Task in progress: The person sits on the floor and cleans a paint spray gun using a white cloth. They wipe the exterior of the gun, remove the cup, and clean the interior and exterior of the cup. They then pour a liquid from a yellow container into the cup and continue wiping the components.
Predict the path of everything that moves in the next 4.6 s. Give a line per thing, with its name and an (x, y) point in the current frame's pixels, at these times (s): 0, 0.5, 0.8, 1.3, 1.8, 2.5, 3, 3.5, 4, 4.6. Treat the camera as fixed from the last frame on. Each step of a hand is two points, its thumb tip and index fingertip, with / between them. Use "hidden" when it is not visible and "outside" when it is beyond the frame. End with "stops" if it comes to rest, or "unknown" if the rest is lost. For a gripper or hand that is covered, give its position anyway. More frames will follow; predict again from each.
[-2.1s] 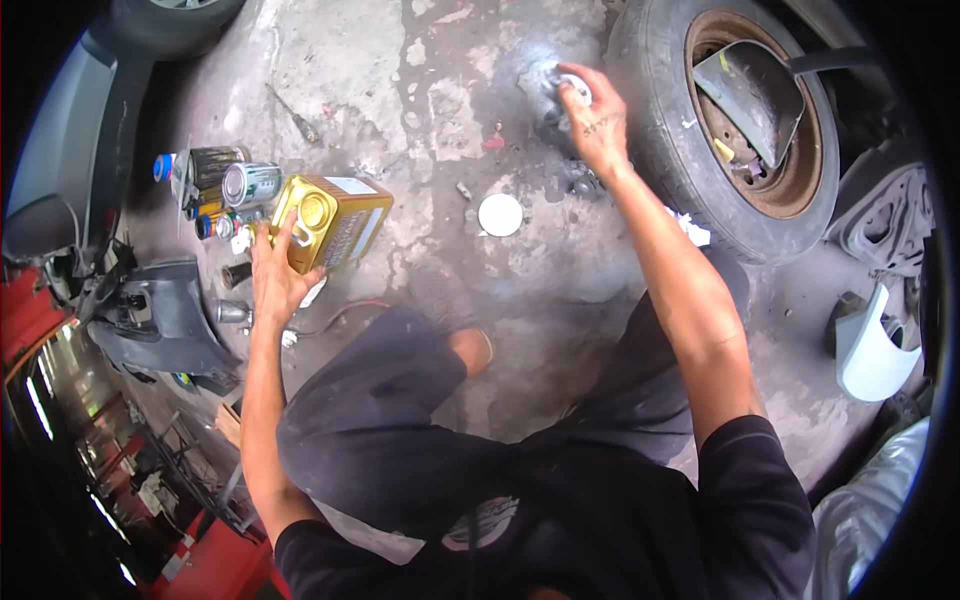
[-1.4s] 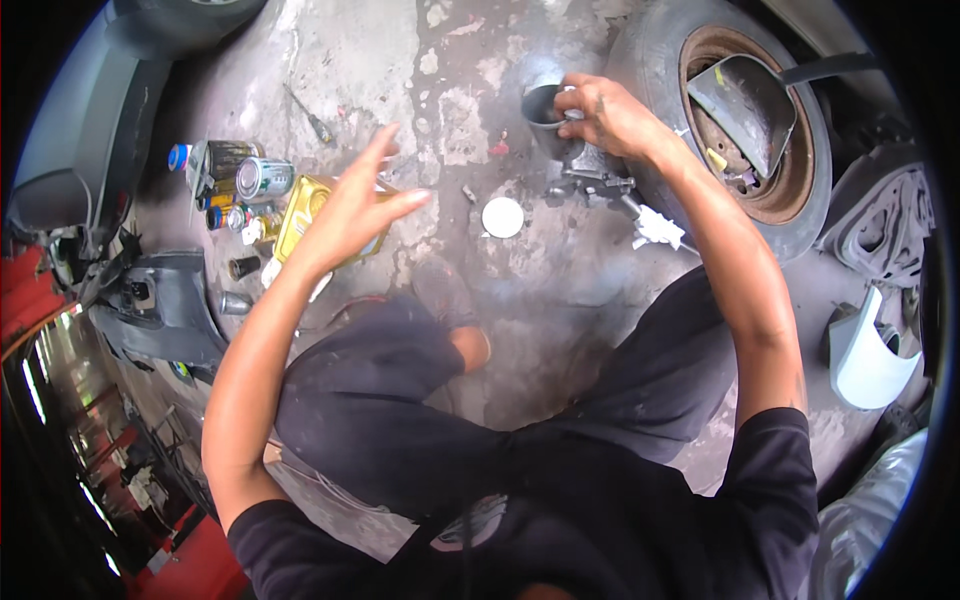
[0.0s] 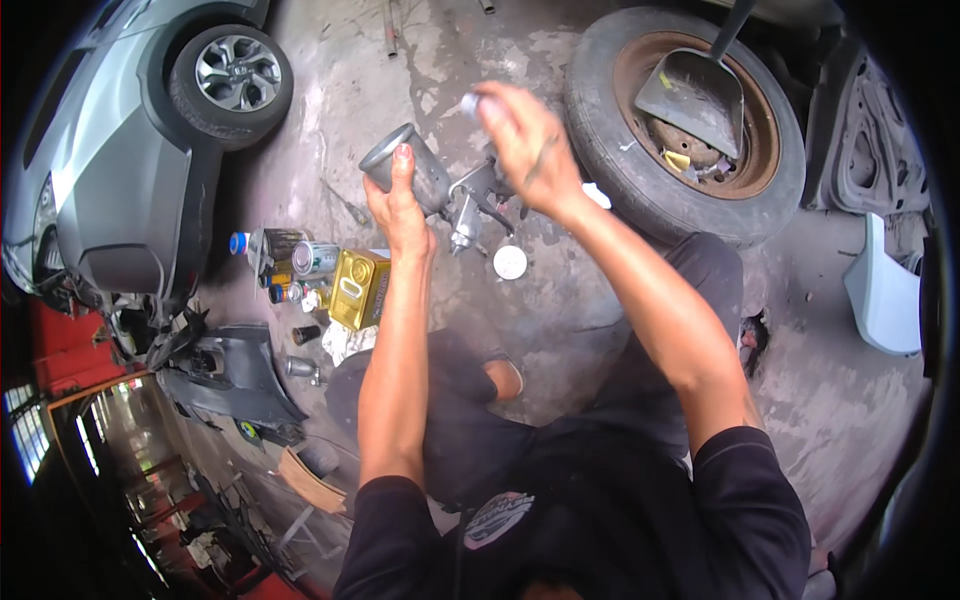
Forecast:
metal paint spray gun with cup: (435, 186) (417, 191) (444, 193) (417, 189) (416, 189) (426, 184) (424, 171) (420, 171) (433, 157) (429, 148)
white wiping cloth: (473, 105) (491, 148) (524, 163) (476, 152) (450, 153) (479, 150) (541, 161) (535, 186) (483, 229) (501, 227)
left hand: (402, 148)/(395, 145) (383, 143)/(374, 145) (407, 149)/(386, 150) (389, 145)/(377, 151) (395, 148)/(374, 162) (410, 151)/(386, 162) (386, 136)/(390, 144) (383, 135)/(384, 141) (389, 133)/(400, 133) (443, 161)/(446, 152)
right hand: (480, 113)/(481, 96) (474, 215)/(462, 179) (530, 175)/(534, 154) (473, 214)/(454, 187) (454, 187)/(439, 164) (499, 188)/(471, 153) (523, 131)/(536, 96) (526, 153)/(525, 132) (482, 196)/(481, 182) (521, 195)/(541, 164)

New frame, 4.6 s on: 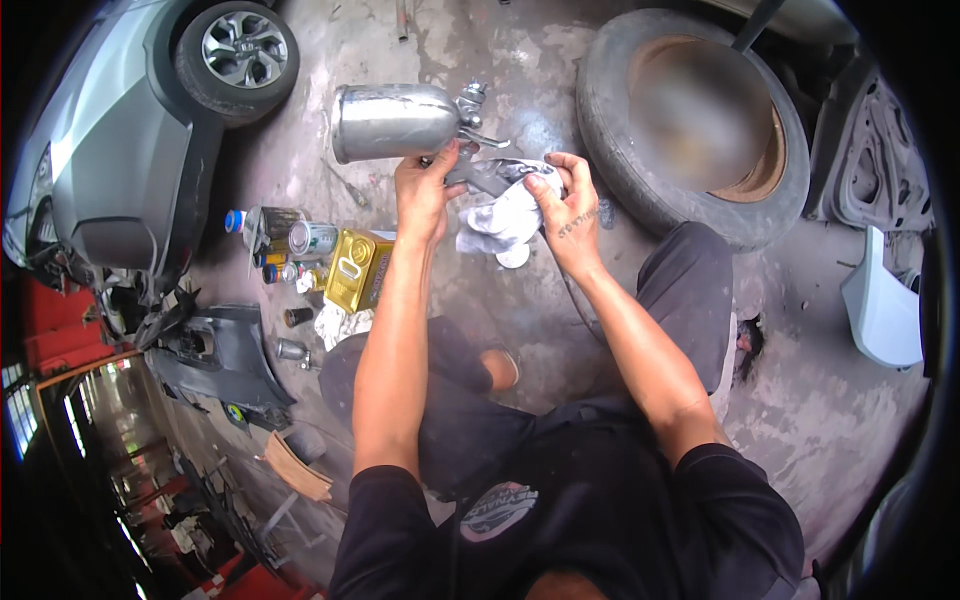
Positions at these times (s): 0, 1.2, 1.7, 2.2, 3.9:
metal paint spray gun with cup: (438, 129) (432, 117) (405, 118) (417, 127) (413, 154)
white wiping cloth: (507, 213) (496, 145) (457, 126) (476, 158) (521, 217)
left hand: (452, 143)/(455, 135) (412, 147)/(449, 139) (399, 154)/(427, 140) (395, 152)/(421, 143) (415, 136)/(416, 130)
right hand: (530, 181)/(550, 152) (507, 129)/(510, 108) (435, 183)/(420, 159) (460, 192)/(455, 163) (506, 181)/(485, 168)

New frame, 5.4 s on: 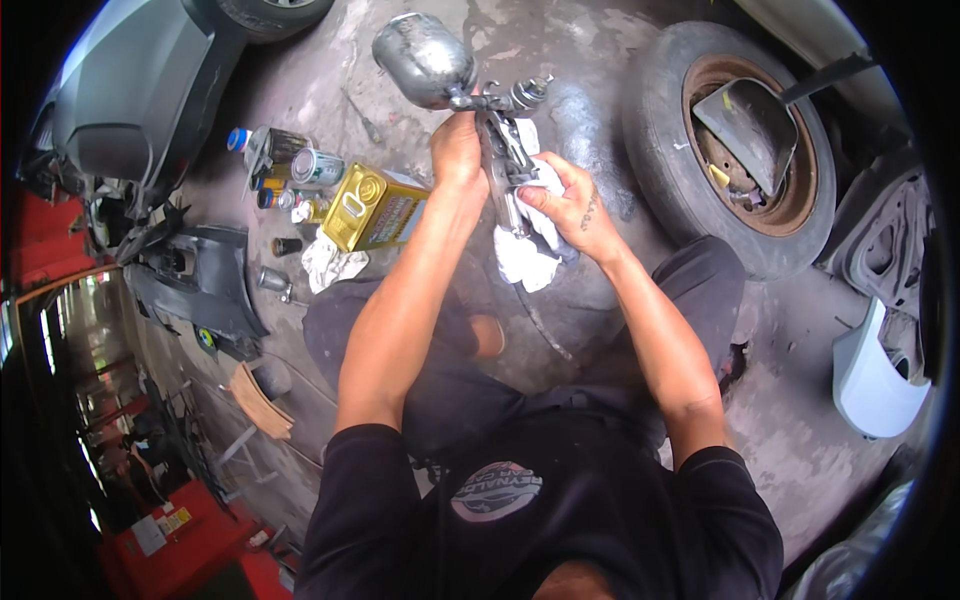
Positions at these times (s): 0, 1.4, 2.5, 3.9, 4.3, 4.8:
metal paint spray gun with cup: (473, 99) (479, 91) (495, 81) (453, 92) (469, 89) (484, 110)
white wiping cloth: (540, 195) (549, 196) (535, 96) (512, 53) (525, 56) (544, 100)
left hand: (471, 89)/(484, 97) (469, 95)/(485, 106) (515, 79)/(484, 56) (468, 91)/(477, 85) (446, 85)/(497, 73) (423, 72)/(476, 65)
right hand: (519, 191)/(515, 172) (534, 188)/(532, 159) (531, 88)/(532, 45) (474, 88)/(496, 65) (497, 90)/(516, 62) (519, 133)/(539, 100)

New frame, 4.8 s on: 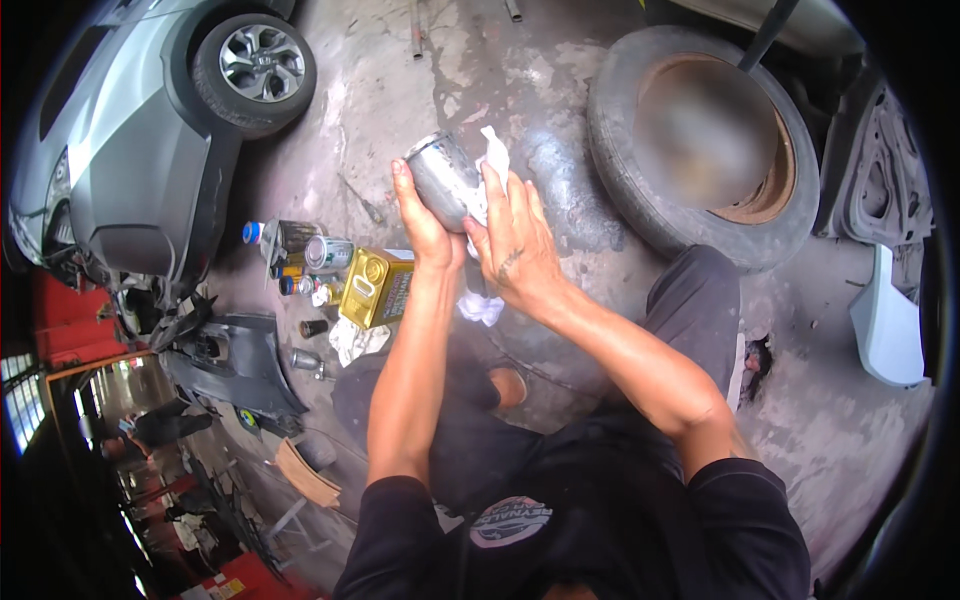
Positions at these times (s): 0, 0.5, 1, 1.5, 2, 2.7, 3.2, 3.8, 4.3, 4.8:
metal paint spray gun with cup: (450, 186) (430, 163) (434, 176) (425, 182) (455, 201) (437, 208) (415, 203) (428, 210) stops
white wiping cloth: (492, 168) (448, 146) (480, 157) (470, 187) (490, 194) (522, 220) (556, 219) (518, 217) (522, 217) (531, 222)
left hand: (388, 165)/(435, 145) (401, 166)/(447, 145) (373, 163)/(420, 144) (355, 167)/(403, 137) (375, 166)/(431, 142) (339, 174)/(408, 137) (315, 177)/(386, 135) (334, 174)/(399, 142) stops
right hand: (476, 204)/(489, 168) (438, 208)/(443, 153) (453, 221)/(463, 169) (477, 233)/(464, 189) (502, 225)/(487, 191) (506, 224)/(497, 206) (554, 199)/(542, 178) (518, 223)/(495, 203) (516, 225)/(496, 204) (518, 224)/(506, 209)

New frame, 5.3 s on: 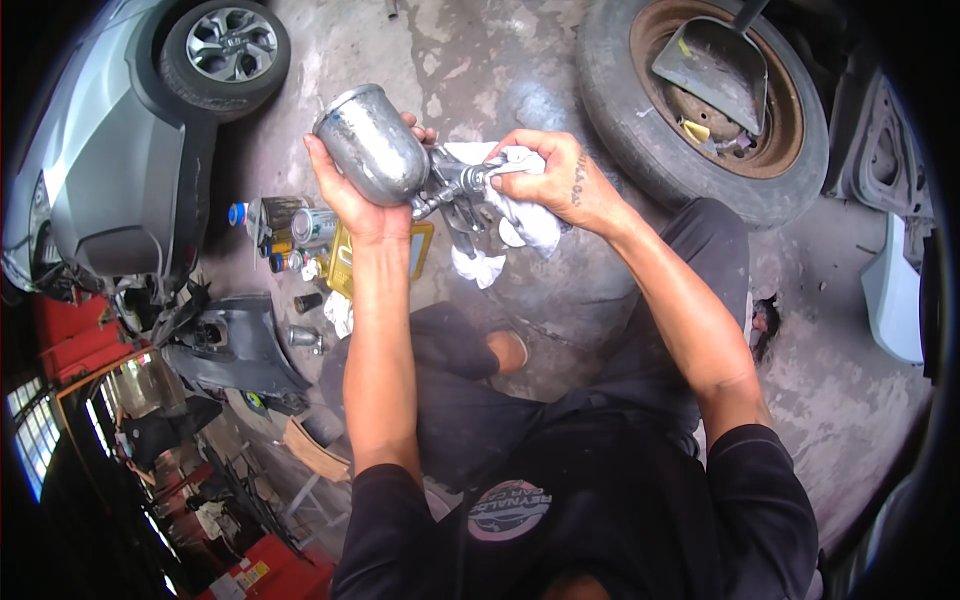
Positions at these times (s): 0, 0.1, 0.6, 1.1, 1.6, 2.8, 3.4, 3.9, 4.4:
metal paint spray gun with cup: (411, 175) (413, 177) (415, 178) (418, 177) (421, 179) (436, 164) (494, 161) (493, 157) (406, 132)
white wiping cloth: (519, 183) (520, 182) (519, 186) (522, 190) (520, 189) (549, 136) (419, 105) (392, 115) (425, 110)
left hand: (298, 143)/(373, 100) (303, 142)/(378, 101) (306, 145)/(380, 104) (307, 146)/(378, 105) (312, 145)/(384, 106) (333, 138)/(391, 105) (377, 152)/(413, 112) (395, 132)/(418, 106) (362, 148)/(408, 120)
right hand: (503, 182)/(493, 170) (504, 188)/(493, 176) (503, 187)/(498, 176) (506, 186)/(500, 174) (507, 188)/(505, 179) (543, 113)/(539, 93) (389, 189)/(398, 122) (369, 169)/(387, 107) (396, 173)/(418, 122)

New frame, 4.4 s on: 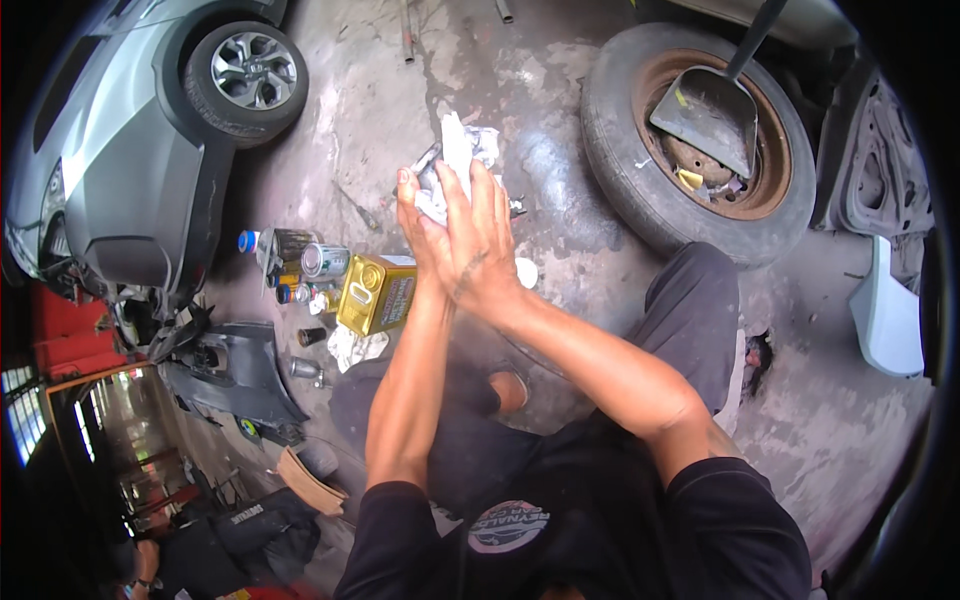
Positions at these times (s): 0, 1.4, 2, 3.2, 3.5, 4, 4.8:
metal paint spray gun with cup: (432, 174) (468, 180) (486, 196) (483, 188) (498, 196) (479, 204) (508, 186)
white wiping cloth: (458, 156) (499, 139) (538, 159) (502, 148) (501, 148) (456, 143) (506, 122)
left hand: (391, 185)/(433, 162) (482, 160)/(445, 150) (499, 182)/(461, 128) (469, 146)/(463, 136) (465, 153)/(451, 146) (439, 154)/(446, 150) (522, 177)/(476, 126)
right hand: (428, 211)/(450, 166) (494, 161)/(494, 126) (510, 84)/(481, 98) (482, 133)/(494, 102) (481, 115)/(480, 117) (462, 150)/(452, 122) (487, 94)/(483, 81)

